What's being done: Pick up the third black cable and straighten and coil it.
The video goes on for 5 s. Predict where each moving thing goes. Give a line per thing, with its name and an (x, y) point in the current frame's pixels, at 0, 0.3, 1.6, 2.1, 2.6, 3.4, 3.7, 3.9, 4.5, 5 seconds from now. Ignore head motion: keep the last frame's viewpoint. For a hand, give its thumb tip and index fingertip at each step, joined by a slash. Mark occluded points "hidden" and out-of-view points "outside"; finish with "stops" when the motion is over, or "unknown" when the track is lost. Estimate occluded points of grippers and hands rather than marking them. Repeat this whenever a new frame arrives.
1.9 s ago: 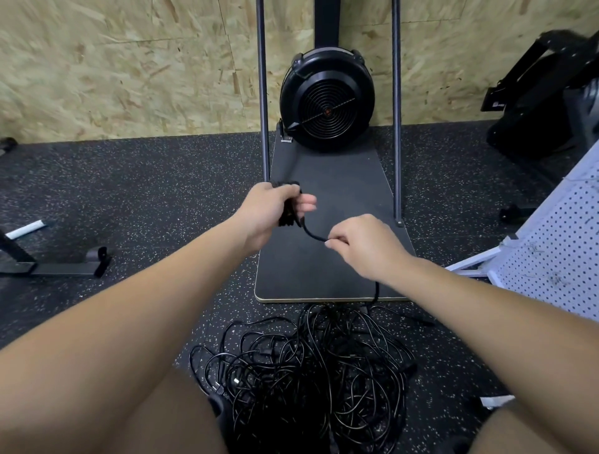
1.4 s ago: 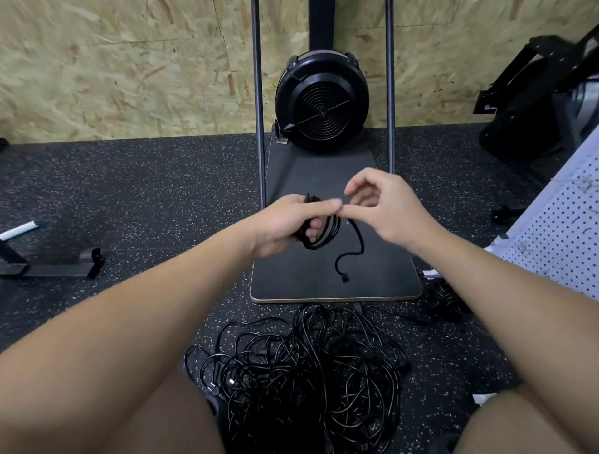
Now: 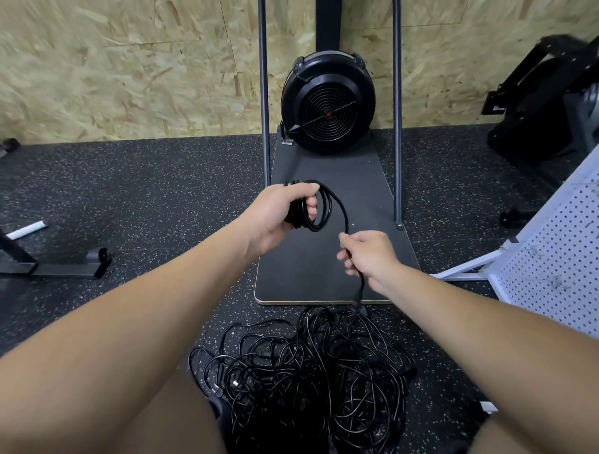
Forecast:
black power cable: (311, 208) (296, 208) (345, 245) (348, 246) (346, 228) (340, 254) (343, 256) (340, 251) (323, 228) (331, 234)
left hand: (319, 190)/(315, 195) (310, 188)/(312, 198) (341, 237)/(336, 237) (344, 242)/(335, 244) (347, 231)/(344, 230) (352, 197)/(353, 230) (355, 203)/(345, 227) (350, 201)/(349, 207) (319, 185)/(312, 215) (347, 224)/(330, 226)
right hand: (342, 237)/(340, 249) (322, 264)/(334, 267) (355, 241)/(354, 231) (347, 235)/(347, 235) (357, 198)/(369, 215) (362, 206)/(363, 216) (347, 216)/(343, 222) (344, 228)/(339, 239) (348, 237)/(339, 210) (369, 196)/(358, 200)

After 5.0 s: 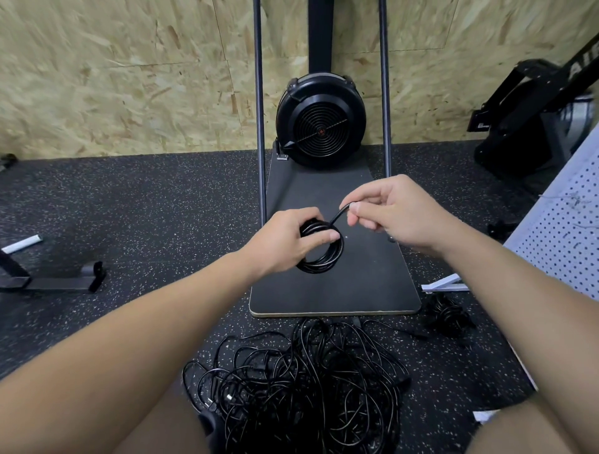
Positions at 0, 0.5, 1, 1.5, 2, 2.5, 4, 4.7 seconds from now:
left hand: (336, 235)/(321, 237) (333, 229)/(318, 244) (328, 243)/(338, 220) (318, 238)/(331, 209) (320, 245)/(321, 231) (317, 245)/(317, 231) (326, 237)/(314, 205) (322, 240)/(342, 222)
right hand: (356, 209)/(346, 213) (344, 226)/(341, 228) (333, 230)/(326, 239) (334, 254)/(325, 235) (351, 261)/(323, 225) (337, 249)/(353, 237) (346, 232)/(353, 250) (342, 247)/(339, 244)

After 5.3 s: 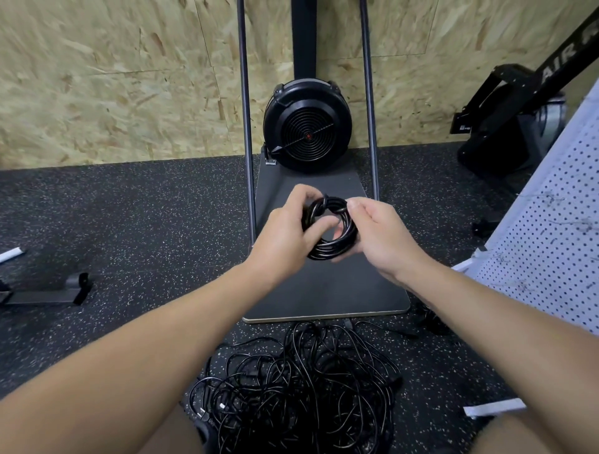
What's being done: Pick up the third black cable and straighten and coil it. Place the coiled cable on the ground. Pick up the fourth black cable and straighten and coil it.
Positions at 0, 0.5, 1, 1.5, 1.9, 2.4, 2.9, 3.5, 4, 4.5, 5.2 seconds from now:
black power cable: (328, 227) (375, 212) (437, 278) (449, 328) (448, 338) stops
black power cable: hidden hidden hidden hidden hidden hidden hidden (284, 366) (296, 268) (319, 238) (320, 219)
left hand: (331, 218)/(320, 204) (359, 215)/(362, 212) (424, 272)/(423, 270) (432, 335)/(433, 327) (426, 329)/(429, 325) (336, 305)/(340, 303) (271, 384)/(274, 377) (277, 370)/(280, 368) (293, 264)/(291, 263) (287, 260)/(290, 255) (314, 260)/(311, 266)
right hand: (351, 204)/(336, 223) (403, 194)/(397, 190) (464, 275)/(448, 274) (463, 329)/(464, 326) (466, 320)/(466, 317) (362, 303)/(362, 301) (296, 386)/(296, 378) (286, 369)/(289, 373) (304, 258)/(305, 260) (331, 207)/(327, 214) (357, 174)/(353, 172)

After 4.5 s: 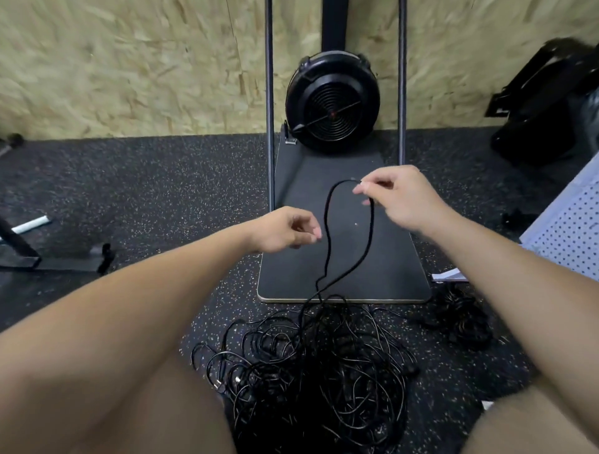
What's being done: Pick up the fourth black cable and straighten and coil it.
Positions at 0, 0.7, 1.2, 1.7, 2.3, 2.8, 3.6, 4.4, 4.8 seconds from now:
black power cable: (348, 220) (349, 201) (329, 197) (339, 197) (333, 213) (331, 208) (322, 214) (326, 229) (329, 231)
left hand: (311, 241)/(314, 237) (339, 243)/(336, 249) (329, 168)/(337, 177) (361, 196)/(360, 207) (337, 179)/(334, 201) (322, 174)/(325, 200) (324, 175)/(329, 187) (296, 200)/(309, 228) (318, 181)/(327, 213)
right hand: (363, 188)/(359, 195) (394, 153)/(388, 151) (311, 245)/(315, 223) (350, 184)/(343, 188) (349, 243)/(336, 230) (350, 210)/(344, 217) (331, 256)/(326, 251) (367, 187)/(357, 157) (329, 217)/(328, 220)

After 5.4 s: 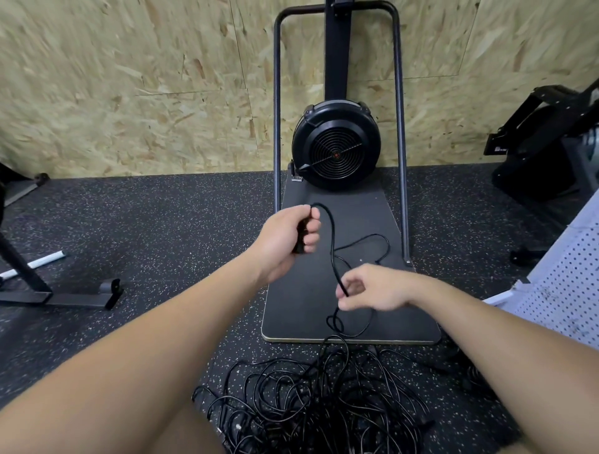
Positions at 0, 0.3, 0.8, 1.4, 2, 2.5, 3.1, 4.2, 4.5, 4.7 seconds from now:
black power cable: (335, 267) (324, 271) (339, 258) (329, 240) (308, 253) (328, 248) (303, 246) (317, 238) (297, 234) (291, 233)
left hand: (312, 214)/(317, 217) (309, 218)/(321, 224) (328, 226)/(328, 241) (294, 201)/(291, 218) (311, 218)/(327, 230) (332, 226)/(325, 242) (306, 223)/(316, 229) (310, 211)/(310, 220) (282, 210)/(291, 212) (273, 206)/(282, 211)
right hand: (338, 308)/(342, 302) (322, 283)/(332, 292) (342, 251)/(348, 223) (354, 249)/(359, 266) (332, 270)/(335, 274) (347, 274)/(350, 249) (328, 269)/(322, 268) (341, 298)/(334, 274) (331, 294)/(336, 291) (340, 273)/(345, 278)

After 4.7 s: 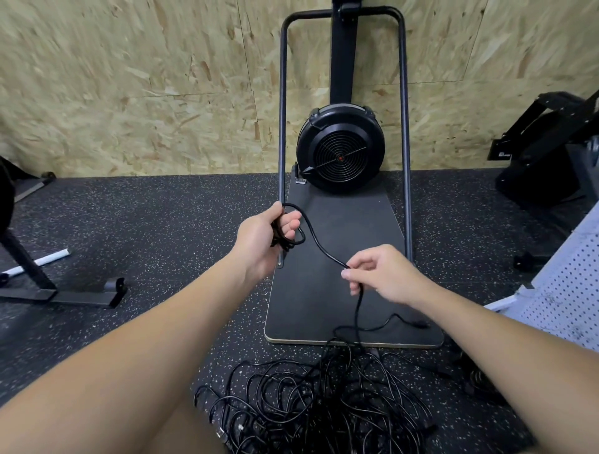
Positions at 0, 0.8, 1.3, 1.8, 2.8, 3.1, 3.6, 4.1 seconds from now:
black power cable: (298, 234) (334, 252) (314, 239) (319, 247) (318, 244) (334, 250) (309, 234) (324, 252)
left hand: (280, 208)/(288, 212) (352, 247)/(345, 249) (316, 217)/(317, 235) (329, 232)/(332, 238) (324, 226)/(323, 237) (343, 236)/(333, 247) (308, 211)/(310, 224) (342, 239)/(337, 257)
right hand: (345, 275)/(350, 280) (352, 253)/(359, 232) (362, 300)/(364, 307) (334, 280)/(353, 288) (347, 260)/(352, 288) (353, 237)/(369, 260) (370, 280)/(381, 288) (331, 261)/(342, 247)

